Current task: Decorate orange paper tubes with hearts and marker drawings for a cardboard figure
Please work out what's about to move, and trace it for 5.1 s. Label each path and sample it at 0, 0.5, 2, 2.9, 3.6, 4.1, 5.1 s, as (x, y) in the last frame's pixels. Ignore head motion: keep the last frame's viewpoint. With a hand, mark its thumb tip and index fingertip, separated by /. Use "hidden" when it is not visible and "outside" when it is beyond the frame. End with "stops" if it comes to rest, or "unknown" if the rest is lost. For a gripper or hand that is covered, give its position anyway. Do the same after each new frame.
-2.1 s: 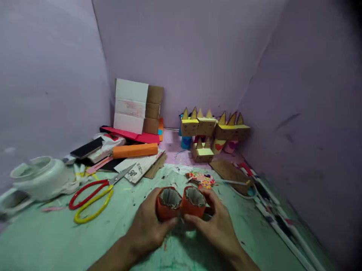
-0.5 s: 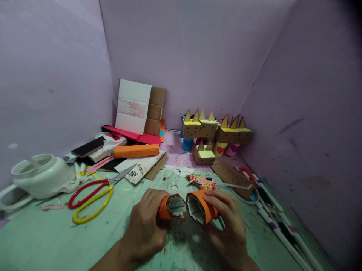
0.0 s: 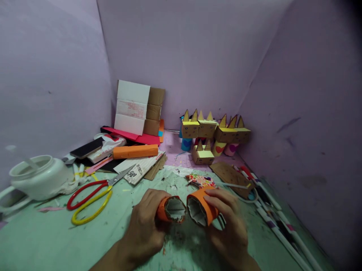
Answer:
short orange paper tube: (171, 209) (164, 201) (170, 200) (170, 198) (171, 200) stops
short orange paper tube: (203, 207) (198, 201) (190, 205) (189, 204) (189, 202) (188, 206) (188, 206)
long orange paper tube: (135, 151) (135, 151) (135, 151) (135, 151) (135, 151) (135, 151) (142, 148)
left hand: (165, 217)/(173, 204) (172, 212)/(168, 191) (152, 200)/(152, 181) (174, 214)/(175, 193) (175, 219)/(177, 194) (137, 182)/(146, 164) (134, 162)/(135, 147)
right hand: (203, 208)/(204, 199) (191, 209)/(197, 191) (238, 186)/(231, 183) (183, 218)/(181, 197) (184, 216)/(184, 193) (186, 226)/(192, 187) (184, 213)/(177, 187)

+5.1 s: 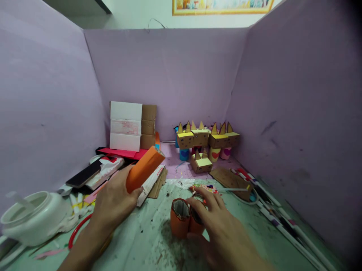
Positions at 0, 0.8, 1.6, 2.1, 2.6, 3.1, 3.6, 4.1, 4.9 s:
short orange paper tube: (180, 218) (180, 218) (180, 218) (180, 218) (180, 218) (180, 218) (180, 218) (180, 218) (171, 204)
short orange paper tube: (196, 221) (196, 221) (196, 221) (196, 221) (196, 221) (196, 221) (196, 221) (196, 221) (205, 206)
long orange paper tube: (144, 169) (182, 193) (177, 200) (176, 200) (177, 199) (181, 167) (165, 166) (168, 160) (168, 160)
left hand: (138, 184)/(136, 168) (163, 198)/(179, 183) (120, 210)/(117, 205) (132, 196)/(133, 184) (137, 195)/(141, 185) (155, 203)/(153, 197) (162, 214)/(164, 212) (181, 236)/(176, 200) (169, 207)/(172, 204)
right hand: (194, 229)/(183, 204) (220, 208)/(219, 176) (210, 215)/(203, 187) (209, 214)/(206, 190) (205, 215)/(206, 191) (200, 173)/(204, 163) (179, 162)/(180, 159) (206, 241)/(202, 192) (210, 202)/(204, 196)

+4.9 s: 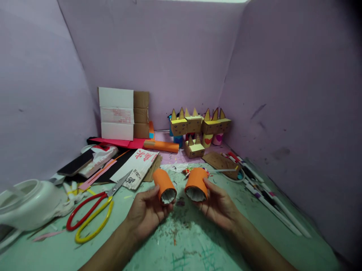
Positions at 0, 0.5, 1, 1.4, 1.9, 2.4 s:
short orange paper tube: (165, 186) (166, 187) (171, 193) (172, 193) (171, 198) (170, 200)
short orange paper tube: (197, 184) (195, 185) (192, 194) (190, 196) (188, 199) (188, 201)
left hand: (163, 187)/(166, 185) (164, 190)/(166, 186) (175, 202)/(175, 185) (176, 203)/(177, 186) (179, 213)/(182, 189) (174, 216)/(179, 192)
right hand: (201, 180)/(196, 176) (201, 180)/(193, 180) (192, 195)/(187, 181) (188, 199)/(182, 185) (184, 210)/(182, 185) (183, 215)/(179, 191)

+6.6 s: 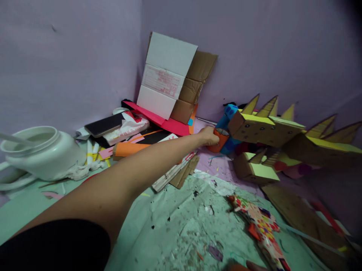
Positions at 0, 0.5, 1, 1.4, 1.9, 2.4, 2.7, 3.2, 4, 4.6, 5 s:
short orange paper tube: hidden hidden outside (233, 153) (232, 198) (246, 257) (239, 267) (212, 224) (211, 227) (208, 224) (215, 231)
left hand: (226, 135)/(222, 133) (228, 122)/(223, 121) (160, 153)/(173, 142) (155, 160)/(165, 144) (203, 196)/(193, 168) outside/(232, 237) outside/(224, 245) (229, 253)/(207, 234) (226, 253)/(205, 238) (222, 250)/(203, 239) (233, 262)/(214, 245)

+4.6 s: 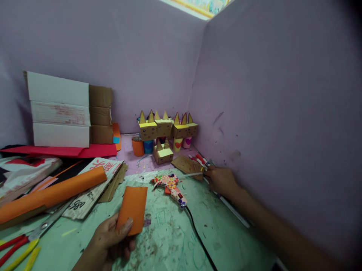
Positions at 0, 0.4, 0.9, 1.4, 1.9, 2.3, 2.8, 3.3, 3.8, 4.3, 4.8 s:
short orange paper tube: (132, 210) (133, 210) (132, 210) (129, 211) (133, 210) (135, 210) (134, 210) (133, 214) (135, 219) (136, 222) (140, 220)
blue paper heart: hidden hidden hidden (185, 179) (136, 206) (135, 211) (136, 210) (134, 212) (132, 218) (132, 221) (136, 221)
left hand: (139, 218)/(135, 224) (139, 217)/(139, 220) (134, 216)/(135, 219) (127, 220)/(134, 208) (133, 218)/(140, 204) (136, 220)/(140, 203) (137, 220)/(140, 200) (140, 217)/(140, 204) (141, 220)/(144, 204) (143, 224)/(145, 207) (144, 231)/(149, 207)
right hand: (209, 177)/(205, 177) (206, 176)/(205, 176) (214, 173)/(213, 177) (192, 176)/(196, 177) (141, 206)/(149, 207) (137, 212)/(149, 215) (139, 209)/(149, 219) (135, 213)/(150, 218) (134, 212)/(135, 204) (135, 216)/(136, 206) (137, 215)/(137, 208)

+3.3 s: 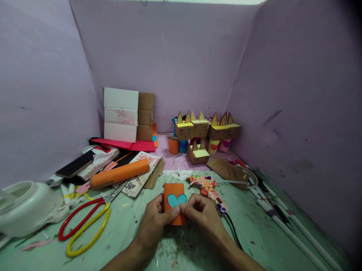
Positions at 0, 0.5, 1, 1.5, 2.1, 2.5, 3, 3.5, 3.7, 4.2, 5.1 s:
short orange paper tube: (174, 145) (174, 145) (174, 145) (174, 145) (174, 145) (174, 145) (172, 148) (176, 160) (190, 197) (191, 204) (190, 207)
short orange paper tube: (175, 203) (178, 208) (178, 211) (181, 210) (180, 211) (170, 197) (161, 192) (155, 189) (166, 198) (170, 205) (169, 213)
blue paper heart: (177, 201) (176, 205) (175, 209) (179, 209) (177, 213) (168, 202) (158, 197) (157, 191) (168, 206) (173, 218) (161, 242)
left hand: (183, 207)/(179, 196) (185, 210)/(184, 197) (185, 214)/(184, 200) (187, 221)/(187, 202) (186, 225)/(186, 207) (174, 211)/(173, 196) (165, 204)/(165, 191) (163, 196)/(160, 182) (173, 213)/(174, 194) (180, 225)/(182, 201) (162, 223)/(167, 186)
right hand: (178, 202)/(190, 212) (178, 200)/(176, 195) (178, 205)/(177, 197) (180, 204)/(177, 199) (180, 206)/(180, 206) (185, 172)/(188, 164) (171, 144)/(174, 144) (183, 157)/(182, 155) (208, 196)/(196, 193) (192, 216)/(197, 179) (201, 234)/(201, 221)

